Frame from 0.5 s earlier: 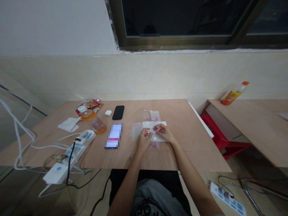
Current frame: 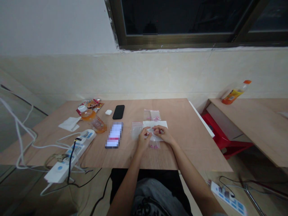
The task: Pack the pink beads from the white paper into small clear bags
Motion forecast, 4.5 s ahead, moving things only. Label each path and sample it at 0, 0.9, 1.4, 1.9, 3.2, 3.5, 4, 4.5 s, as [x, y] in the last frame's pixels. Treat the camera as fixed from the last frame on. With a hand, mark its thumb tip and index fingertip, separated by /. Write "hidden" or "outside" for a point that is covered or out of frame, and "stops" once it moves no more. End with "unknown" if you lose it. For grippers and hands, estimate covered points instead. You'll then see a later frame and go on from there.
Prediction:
small clear zip bag: [153, 139] [154, 136] [155, 133] [155, 139] [154, 131] [156, 115] [148, 115] [148, 115]
left hand: [151, 133]/[151, 128] [152, 133]/[150, 127] [155, 135]/[151, 128] [151, 132]/[150, 137] [149, 130]/[151, 131] [151, 131]/[151, 129] [151, 132]/[151, 130] [152, 132]/[152, 131]
right hand: [154, 132]/[152, 129] [156, 129]/[156, 125] [158, 127]/[157, 123] [154, 132]/[154, 128] [155, 129]/[156, 121] [158, 113]/[161, 107] [150, 111]/[152, 105] [165, 125]/[164, 124]

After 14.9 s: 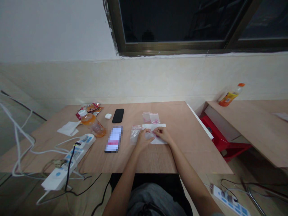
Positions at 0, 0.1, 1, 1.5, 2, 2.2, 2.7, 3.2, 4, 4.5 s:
right hand: [154, 132]/[154, 133] [153, 132]/[153, 134] [159, 131]/[159, 133] [159, 131]/[159, 133] [159, 131]/[159, 133] [158, 132]/[159, 134] [158, 131]/[159, 133] [154, 131]/[154, 134] [160, 133]/[160, 134] [158, 131]/[158, 133]

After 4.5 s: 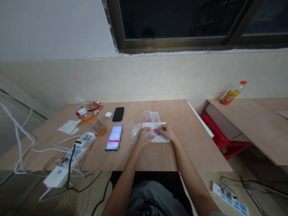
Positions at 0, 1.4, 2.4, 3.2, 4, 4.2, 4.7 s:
left hand: [153, 136]/[151, 131] [153, 136]/[151, 131] [153, 136]/[151, 131] [147, 130]/[146, 129] [148, 131]/[145, 130] stops
right hand: [158, 130]/[158, 131] [160, 132]/[160, 133] [154, 130]/[154, 133] [155, 130]/[156, 127] [154, 131]/[155, 126] [153, 131]/[154, 126] [152, 132]/[152, 127]

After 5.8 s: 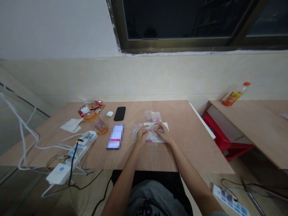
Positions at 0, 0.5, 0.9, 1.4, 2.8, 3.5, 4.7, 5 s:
small clear zip bag: [152, 134] [155, 117] [157, 112] [156, 117] stops
small clear zip bag: hidden hidden hidden [138, 132] [138, 132] [142, 129] [148, 132] [148, 133]
left hand: [150, 131]/[149, 127] [145, 127]/[146, 125] [147, 127]/[147, 126] [148, 128]/[148, 127] [136, 134]/[132, 130] [145, 129]/[150, 125] [157, 138]/[154, 129] [157, 138]/[154, 130]
right hand: [154, 130]/[155, 126] [163, 117]/[162, 113] [160, 109]/[161, 104] [161, 110]/[163, 105] [163, 127]/[162, 128] [163, 127]/[162, 128] [162, 133]/[161, 133] [162, 134]/[161, 134]

